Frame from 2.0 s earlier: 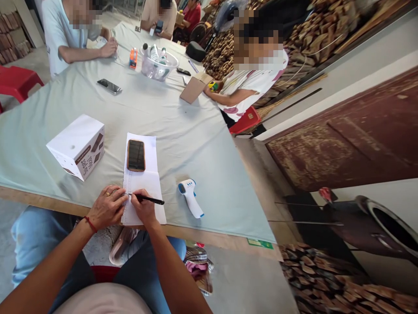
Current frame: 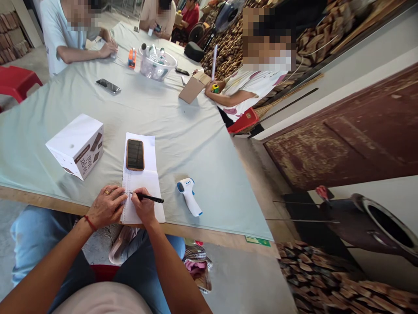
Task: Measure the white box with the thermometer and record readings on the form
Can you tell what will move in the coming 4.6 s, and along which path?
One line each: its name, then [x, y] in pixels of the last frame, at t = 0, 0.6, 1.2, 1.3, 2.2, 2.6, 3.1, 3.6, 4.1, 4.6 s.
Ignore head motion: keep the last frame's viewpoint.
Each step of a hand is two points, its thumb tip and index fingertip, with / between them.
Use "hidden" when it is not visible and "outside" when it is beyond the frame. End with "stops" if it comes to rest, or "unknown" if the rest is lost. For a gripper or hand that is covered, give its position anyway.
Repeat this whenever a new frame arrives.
white printed box: [77, 147] [77, 147] [77, 147] [77, 147] [77, 147] [77, 147] [77, 145] [99, 163] stops
black pen: [148, 197] [150, 197] [149, 197] [149, 197] [151, 200] [152, 191] [158, 184] stops
white and blue infrared thermometer: [189, 195] [189, 195] [189, 195] [189, 195] [189, 195] [189, 195] [189, 195] [184, 183] [129, 167] [120, 164]
left hand: [123, 204]/[128, 197] [123, 204]/[127, 197] [123, 204]/[128, 197] [123, 204]/[128, 197] [122, 204]/[128, 197] [121, 204]/[126, 198] [86, 167]/[62, 158] [87, 172]/[88, 166] stops
right hand: [135, 194]/[134, 196] [136, 194]/[136, 196] [136, 194]/[135, 196] [135, 194]/[135, 196] [148, 188]/[143, 180] [161, 181]/[157, 171] [131, 179]/[131, 169] [181, 191]/[186, 188] [114, 174]/[113, 181] [109, 169]/[111, 176]

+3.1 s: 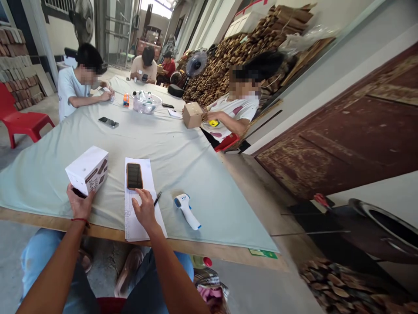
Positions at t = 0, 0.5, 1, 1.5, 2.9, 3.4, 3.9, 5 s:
white printed box: [88, 171] [107, 185] [106, 182] [105, 183] [86, 168] [91, 168] [91, 169] [93, 171]
black pen: [157, 199] [157, 199] [157, 199] [157, 199] [157, 199] [157, 199] [155, 204] [149, 209]
white and blue infrared thermometer: [187, 210] [182, 200] [134, 184] [125, 182] [174, 199] [182, 203] [183, 212] [183, 212]
left hand: [95, 189]/[75, 182] [98, 193]/[97, 188] [98, 191]/[97, 187] [99, 193]/[98, 187] [96, 188]/[69, 176] [99, 190]/[79, 175] [98, 192]/[74, 178] [130, 223]/[133, 214]
right hand: [135, 198]/[134, 189] [182, 207]/[186, 205] [121, 191]/[120, 198] [115, 189]/[118, 195] [163, 205]/[160, 199] [179, 211]/[185, 206] [159, 196]/[155, 198] [137, 214]/[137, 214]

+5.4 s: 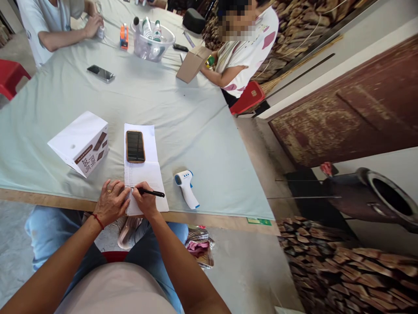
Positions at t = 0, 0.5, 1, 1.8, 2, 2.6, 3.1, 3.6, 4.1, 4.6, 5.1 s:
white printed box: [81, 144] [81, 144] [81, 144] [81, 144] [81, 144] [81, 144] [81, 144] [78, 143] [91, 156] stops
black pen: [150, 192] [149, 192] [150, 192] [149, 192] [150, 192] [151, 192] [156, 184] stops
white and blue infrared thermometer: [186, 188] [186, 188] [186, 188] [186, 188] [186, 188] [186, 188] [186, 188] [183, 182] [116, 193] [109, 184] [109, 183]
left hand: [128, 198]/[131, 189] [128, 198]/[130, 189] [129, 198]/[130, 189] [128, 198]/[131, 189] [128, 198]/[131, 190] [128, 199]/[131, 190] [119, 195]/[121, 192] [90, 166]/[65, 156] [83, 171]/[80, 162] stops
right hand: [135, 189]/[136, 191] [137, 189]/[136, 191] [137, 189]/[137, 191] [137, 189]/[138, 191] [137, 189]/[138, 191] [138, 189]/[138, 191] [159, 175]/[151, 165] [178, 186]/[181, 182] [112, 197]/[113, 202] [106, 191]/[108, 195] [106, 190]/[108, 194]

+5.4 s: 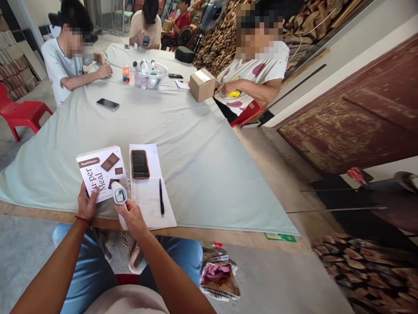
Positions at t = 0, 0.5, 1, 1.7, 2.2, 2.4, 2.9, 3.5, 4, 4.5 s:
white printed box: [103, 173] [100, 171] [100, 172] [93, 166] stops
black pen: [161, 196] [161, 196] [161, 196] [164, 200] [162, 213] [163, 211] [158, 211] stops
white and blue infrared thermometer: [120, 199] [180, 195] [188, 188] [191, 198] stops
left hand: [97, 188]/[93, 179] [97, 186]/[91, 180] [99, 186]/[90, 182] [102, 189]/[81, 181] [145, 227]/[145, 213] stops
right hand: [116, 206]/[117, 208] [172, 201]/[169, 200] [182, 194]/[186, 190] [167, 194]/[162, 184] [150, 204]/[146, 199] [147, 207]/[146, 206] stops

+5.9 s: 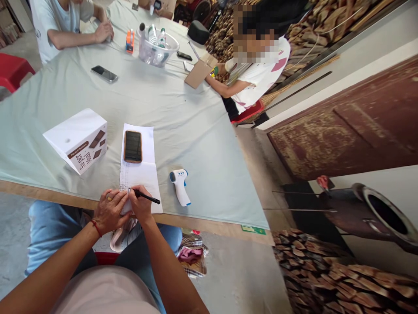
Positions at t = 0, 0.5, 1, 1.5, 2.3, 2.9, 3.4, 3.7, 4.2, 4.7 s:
white printed box: [78, 140] [78, 140] [78, 140] [99, 156] [100, 156] [79, 148] [69, 141] stops
black pen: [145, 195] [148, 193] [146, 182] [146, 182] [146, 182] [146, 182] [146, 182] [146, 182] [149, 185] [150, 197]
white and blue infrared thermometer: [180, 186] [180, 186] [178, 179] [125, 187] [114, 185] [133, 188] [173, 180] [175, 180] [176, 188] [176, 188]
left hand: [130, 209]/[132, 195] [129, 212]/[130, 202] [89, 166]/[64, 152] [93, 171]/[87, 162] [93, 172]/[87, 162] [84, 172]/[65, 162] [84, 169]/[48, 161] [108, 189]/[107, 181] [120, 195]/[120, 189] [123, 198]/[124, 192]
right hand: [133, 190]/[131, 192] [151, 181]/[146, 173] [173, 186]/[183, 182] [122, 195]/[122, 200] [112, 193]/[113, 198] [129, 195]/[128, 194] [167, 188]/[173, 181] [170, 187]/[177, 179] [149, 177]/[144, 169] [138, 188]/[132, 188]

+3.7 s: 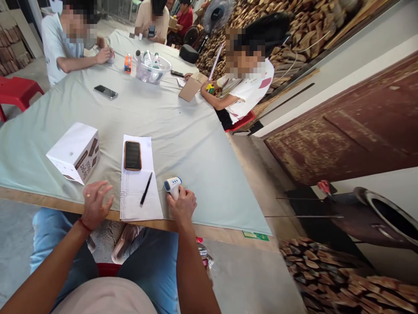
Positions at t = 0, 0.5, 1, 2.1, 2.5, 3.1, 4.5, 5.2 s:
black pen: [146, 188] [148, 191] [149, 201] [144, 203] [145, 203] [146, 204] [148, 205] [143, 185]
left hand: [110, 196]/[109, 188] [122, 202]/[122, 196] [124, 205]/[126, 199] [125, 204]/[126, 199] [125, 204]/[126, 199] [125, 204]/[126, 199] [125, 204]/[126, 199] [107, 195]/[105, 193]
right hand: [170, 194]/[176, 187] [149, 184]/[144, 177] [138, 194]/[132, 195] [132, 199]/[130, 202] [132, 199]/[130, 201] [133, 199]/[131, 202] [137, 198]/[134, 200] [163, 188]/[163, 178]

